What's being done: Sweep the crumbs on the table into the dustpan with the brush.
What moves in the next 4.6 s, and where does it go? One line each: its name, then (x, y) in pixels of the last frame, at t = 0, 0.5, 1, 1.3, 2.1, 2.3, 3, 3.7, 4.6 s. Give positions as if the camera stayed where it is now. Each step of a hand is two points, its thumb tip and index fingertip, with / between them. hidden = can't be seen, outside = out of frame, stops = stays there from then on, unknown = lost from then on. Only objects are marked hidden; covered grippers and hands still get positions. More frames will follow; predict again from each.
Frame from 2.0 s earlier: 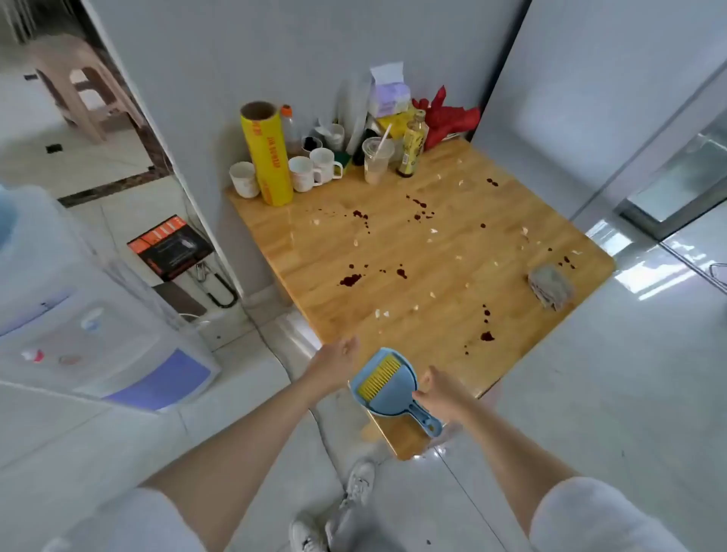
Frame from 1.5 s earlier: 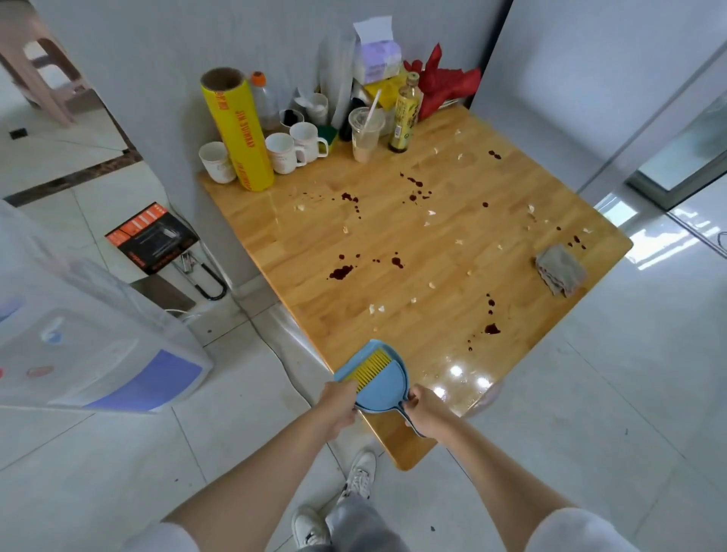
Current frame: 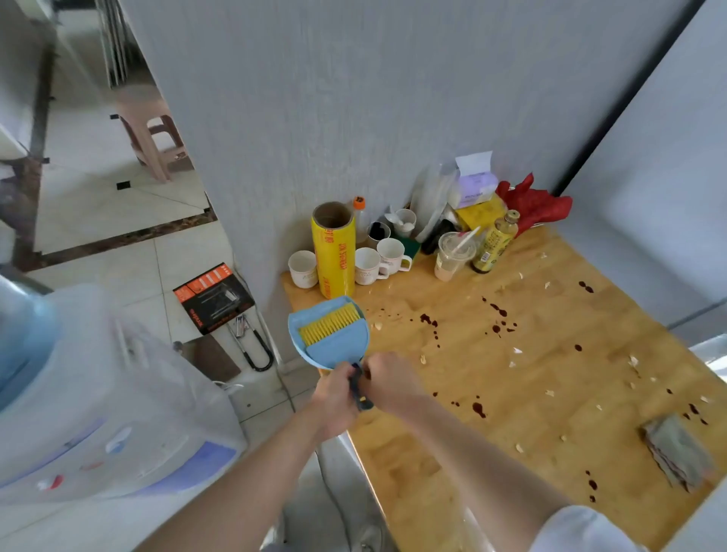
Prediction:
small blue dustpan: (331, 335) (342, 324) (295, 340) (280, 351) (294, 370) (297, 369) (301, 370) (301, 370) (300, 379)
blue hand brush with yellow bristles: (334, 335) (417, 292) (425, 346) (385, 331) (390, 324) (390, 312) (397, 319) (351, 328) (314, 346)
left hand: (357, 381)/(362, 373) (332, 339)/(329, 362) (275, 356)/(266, 374) (260, 370)/(254, 379) (273, 382)/(265, 391) (276, 381)/(268, 388) (284, 380)/(280, 389) (283, 381)/(274, 387) (281, 392)/(270, 401)
right hand: (363, 373)/(371, 387) (445, 285)/(440, 292) (440, 331)/(440, 335) (398, 314)/(400, 319) (401, 312)/(400, 316) (401, 299)/(403, 304) (408, 307)/(409, 309) (362, 315)/(361, 319) (323, 335)/(323, 338)

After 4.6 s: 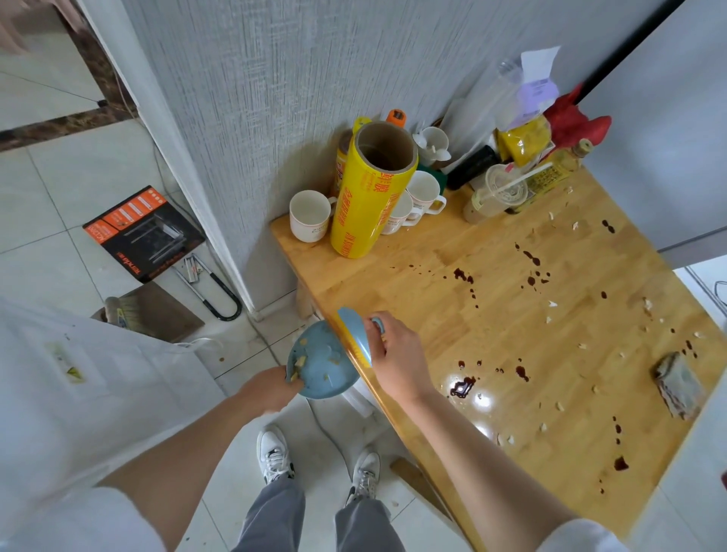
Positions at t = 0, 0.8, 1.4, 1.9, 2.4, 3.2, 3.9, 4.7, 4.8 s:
small blue dustpan: (321, 362) (357, 431) (412, 512) (426, 527) (429, 526) (430, 529) (438, 548) outside outside
blue hand brush with yellow bristles: (357, 336) (575, 393) (589, 438) (565, 464) (511, 530) outside (528, 541) outside outside
left hand: (301, 380)/(290, 395) (338, 455)/(332, 461) (407, 546)/outside outside outside outside outside outside outside
right hand: (370, 322)/(366, 323) (610, 386)/(598, 384) (613, 429)/(599, 424) (590, 459)/(575, 451) (535, 521)/(519, 517) (507, 551)/(494, 548) (551, 535)/(538, 532) outside outside

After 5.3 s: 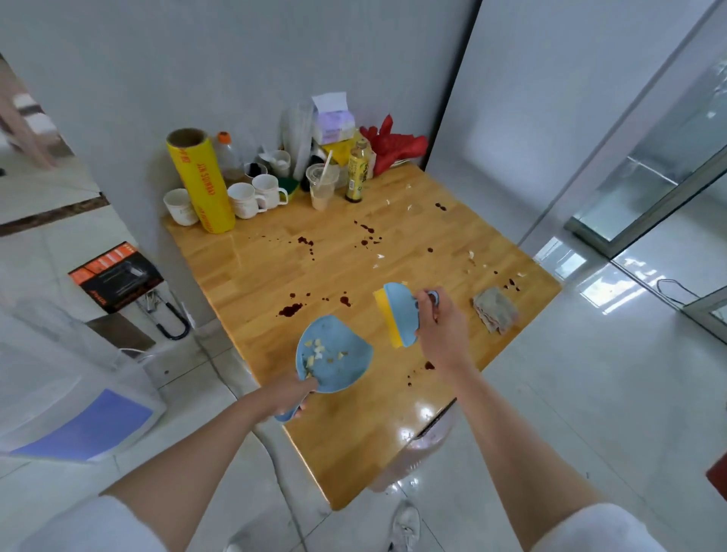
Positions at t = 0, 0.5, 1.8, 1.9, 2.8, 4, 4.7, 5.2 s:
small blue dustpan: (332, 355) (379, 324) (359, 319) (354, 319) (351, 338) (324, 372) (264, 384) (229, 413)
blue hand brush with yellow bristles: (400, 314) (490, 262) (420, 251) (412, 242) (432, 263) (403, 289) (384, 329) (370, 312)
left hand: (312, 386)/(304, 396) (372, 354)/(366, 369) (363, 345)/(371, 362) (358, 345)/(365, 362) (352, 366)/(361, 384) (325, 407)/(332, 427) (257, 423)/(257, 442) (214, 452)/(212, 466)
right hand: (424, 292)/(416, 303) (509, 243)/(499, 256) (423, 236)/(420, 245) (415, 231)/(412, 238) (437, 251)/(434, 257) (407, 273)/(404, 280) (388, 317)/(384, 323) (375, 295)/(374, 302)

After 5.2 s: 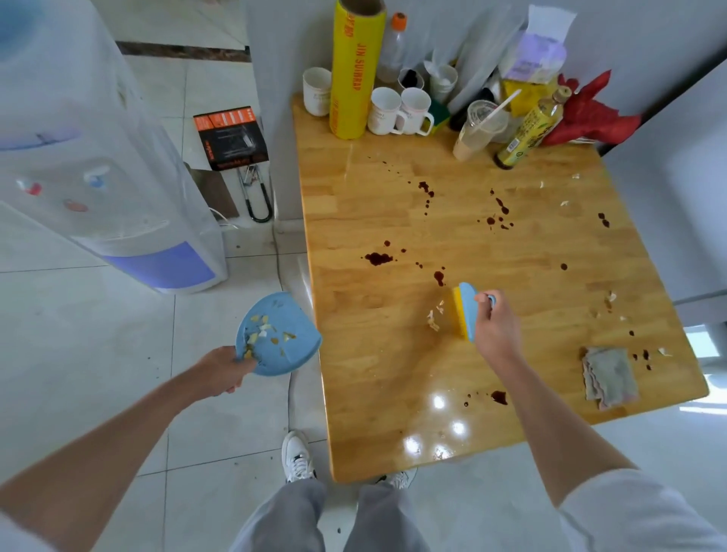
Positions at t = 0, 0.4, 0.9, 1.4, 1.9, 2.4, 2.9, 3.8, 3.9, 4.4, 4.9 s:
small blue dustpan: (277, 335) (268, 351) (290, 362) (296, 358) (298, 360) (297, 372) (270, 379) (536, 393) (587, 401) (634, 345) (613, 314)
blue hand brush with yellow bristles: (467, 311) (418, 326) (399, 334) (333, 344) (310, 345) (318, 358) (308, 367) (705, 446) outside outside outside
left hand: (250, 364)/(243, 377) (231, 376)/(233, 387) (251, 376)/(259, 380) (258, 370)/(266, 372) (259, 373)/(267, 376) (259, 384)/(267, 388) (232, 412)/(234, 409) (510, 415)/(508, 442) (563, 424)/(560, 450) (619, 372)/(616, 386) (610, 340)/(622, 366)
right hand: (485, 296)/(477, 301) (439, 315)/(430, 320) (411, 324)/(404, 330) (349, 331)/(343, 338) (322, 331)/(319, 336) (329, 349)/(325, 357) (325, 354)/(318, 356) outside outside outside outside

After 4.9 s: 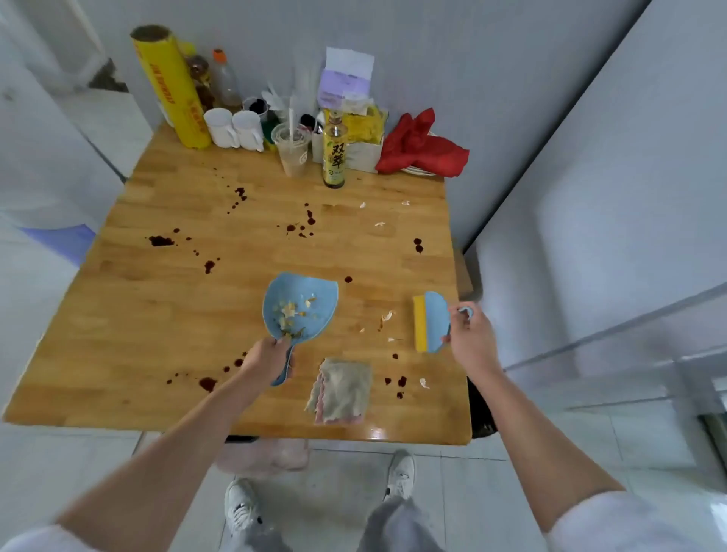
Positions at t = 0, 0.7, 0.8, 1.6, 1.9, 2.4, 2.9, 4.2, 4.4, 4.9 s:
small blue dustpan: (299, 308) (311, 350) (318, 359) (377, 402) (382, 429) (364, 420) (366, 435) (468, 391) (493, 382) (515, 386)
blue hand brush with yellow bristles: (433, 321) (418, 310) (426, 310) (443, 324) (428, 314) (421, 322) (417, 329) (432, 296) (436, 318) (440, 330)
left hand: (289, 334)/(294, 363) (309, 388)/(326, 399) (315, 396)/(328, 408) (388, 442)/(410, 449) (398, 468)/(418, 474) (378, 459)/(395, 467) (385, 477)/(400, 479) (483, 429)/(496, 433) (504, 422)/(520, 425) (532, 426)/(541, 424)
right hand: (455, 310)/(449, 312) (437, 293)/(429, 297) (445, 295)/(437, 297) (455, 301)/(448, 304) (444, 299)/(436, 300) (433, 302)/(425, 308) (429, 310)/(420, 315) (438, 281)/(431, 288) (442, 302)/(437, 311) (449, 315)/(443, 322)

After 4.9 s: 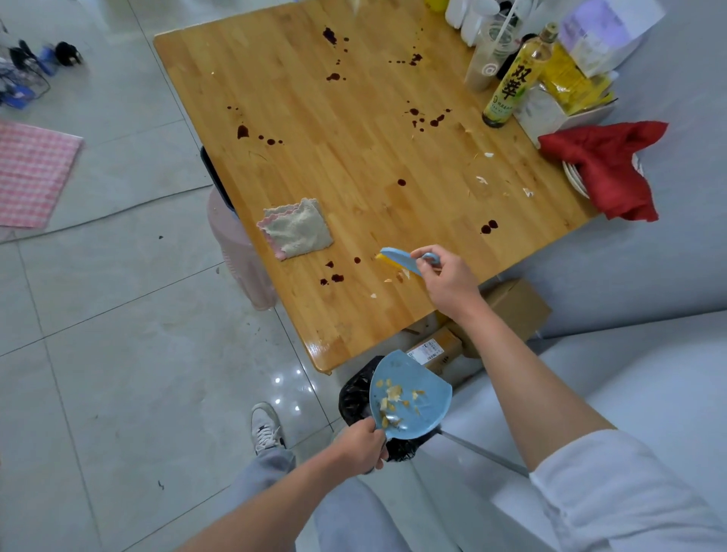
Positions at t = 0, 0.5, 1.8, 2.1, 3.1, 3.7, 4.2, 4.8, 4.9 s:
small blue dustpan: (408, 396) (392, 365) (395, 369) (401, 370) (397, 380) (445, 266) (428, 163) (392, 117) (386, 110)
blue hand brush with yellow bristles: (401, 262) (396, 296) (411, 330) (432, 333) (425, 326) (550, 239) (564, 176) (511, 135) (510, 114)
left hand: (377, 432)/(385, 443) (379, 399)/(385, 402) (371, 402)/(378, 414) (376, 402)/(384, 414) (372, 416)/(375, 428) (416, 297)/(424, 306) (399, 183)/(405, 196) (369, 139)/(376, 149) (363, 134)/(370, 145)
right hand: (422, 260)/(412, 260) (417, 288)/(407, 290) (429, 313)/(421, 321) (453, 314)/(443, 319) (447, 312)/(438, 317) (588, 236)/(573, 231) (588, 166)/(578, 168) (537, 121)/(524, 125) (532, 108)/(520, 110)

